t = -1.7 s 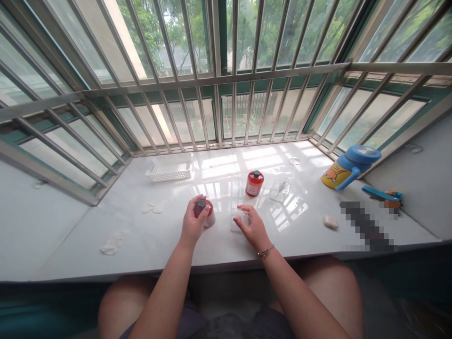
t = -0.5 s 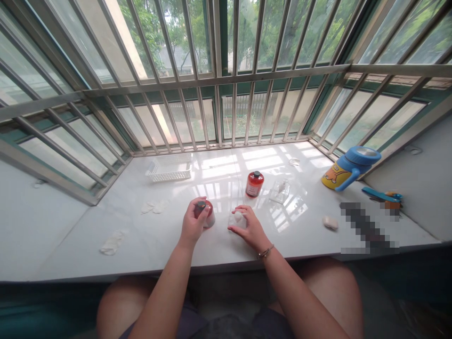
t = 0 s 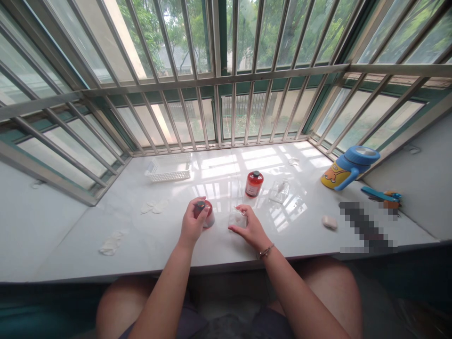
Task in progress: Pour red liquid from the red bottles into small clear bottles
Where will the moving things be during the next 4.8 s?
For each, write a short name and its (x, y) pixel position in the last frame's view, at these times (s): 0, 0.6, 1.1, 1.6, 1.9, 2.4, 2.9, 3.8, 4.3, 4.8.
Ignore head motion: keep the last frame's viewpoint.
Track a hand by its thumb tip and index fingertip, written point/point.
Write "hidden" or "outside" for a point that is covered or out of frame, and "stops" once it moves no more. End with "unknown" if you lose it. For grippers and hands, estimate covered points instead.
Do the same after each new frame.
small black cap: (200, 205) (200, 205) (200, 205) (201, 204) (201, 204) (201, 204) (201, 204) (201, 203) (182, 203) (172, 222)
left hand: (207, 208)/(204, 202) (207, 208)/(204, 202) (207, 208)/(204, 201) (206, 207)/(199, 203) (207, 207)/(201, 202) (204, 207)/(205, 198) (207, 207)/(197, 199) (206, 206)/(199, 200) (184, 205)/(182, 201) (177, 220)/(172, 216)

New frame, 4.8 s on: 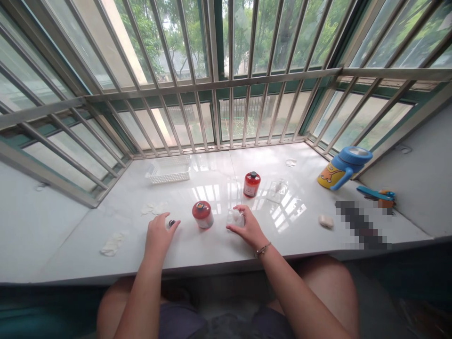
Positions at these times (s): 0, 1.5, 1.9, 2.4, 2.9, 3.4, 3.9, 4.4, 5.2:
red bottle: (203, 216) (203, 216) (203, 216) (203, 216) (203, 216) (209, 233) (213, 243) (243, 248) (257, 229)
small clear square bottle: (235, 220) (236, 219) (235, 219) (235, 220) (235, 219) (235, 221) (232, 225) (232, 225) (227, 234)
small translucent funnel: (236, 215) (221, 216) (198, 213) (176, 210) (160, 208) stops
left hand: (177, 221)/(172, 217) (222, 222)/(218, 208) (161, 206)/(161, 199) (175, 202)/(175, 195) (210, 219)/(191, 195) (219, 237)/(207, 218) (224, 252)/(216, 225) (230, 242)/(223, 218) (237, 249)/(227, 221)
right hand: (228, 225)/(233, 210) (229, 225)/(236, 209) (228, 226)/(235, 210) (228, 225)/(235, 210) (228, 226)/(236, 209) (227, 226)/(236, 208) (226, 257)/(226, 233) (234, 257)/(244, 231) (251, 237)/(261, 216)

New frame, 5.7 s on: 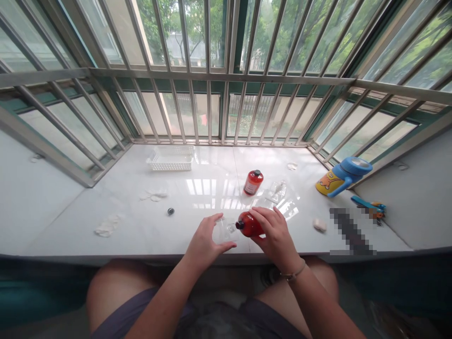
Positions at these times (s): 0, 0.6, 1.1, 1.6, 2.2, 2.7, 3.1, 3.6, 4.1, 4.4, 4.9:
red bottle: (253, 224) (253, 221) (254, 219) (255, 219) (256, 217) (257, 216) (258, 216) (259, 215) stops
right hand: (252, 228)/(248, 211) (253, 225)/(245, 212) (254, 222)/(244, 211) (253, 221)/(244, 210) (253, 222)/(244, 211) (255, 221)/(245, 211) (255, 221)/(245, 212) (256, 220)/(245, 211) (258, 219)/(246, 211) stops

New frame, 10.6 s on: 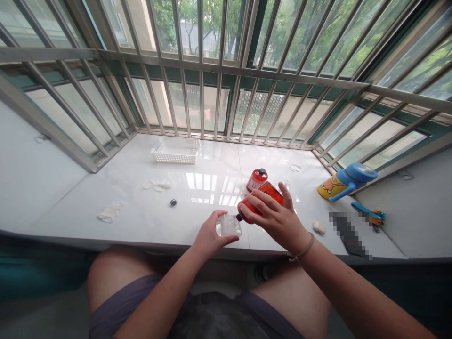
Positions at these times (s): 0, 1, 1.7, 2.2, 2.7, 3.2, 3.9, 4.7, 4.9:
red bottle: (261, 202) (257, 203) (251, 217) (249, 220) (246, 220) stops
small clear square bottle: (230, 226) (230, 226) (223, 222) (215, 217) stops
small black cap: (173, 202) (173, 202) (173, 202) (173, 202) (173, 202) (176, 201) (209, 210) stops
left hand: (238, 239)/(227, 215) (237, 239)/(227, 215) (231, 234)/(220, 212) (220, 226)/(212, 205) (191, 208)/(182, 196) (180, 203)/(178, 200) (212, 214)/(212, 210) (207, 212)/(208, 211) (211, 213)/(215, 211)
right hand: (254, 209)/(242, 209) (252, 210)/(239, 211) (250, 221)/(251, 205) (238, 226)/(252, 210) stops

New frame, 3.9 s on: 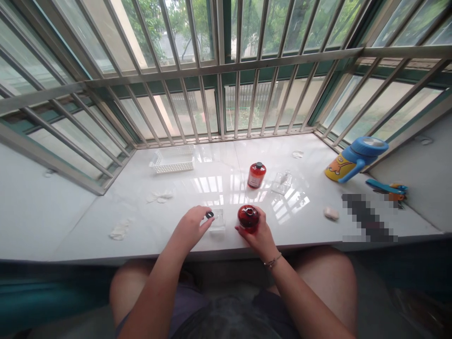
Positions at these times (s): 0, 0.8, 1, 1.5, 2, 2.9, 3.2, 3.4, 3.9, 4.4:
left hand: (212, 218)/(212, 213) (208, 217)/(209, 215) (211, 217)/(215, 214) (217, 217)/(217, 209) (220, 217)/(213, 210) (222, 216)/(214, 212) (219, 218)/(218, 209) (219, 219)/(212, 207) stops

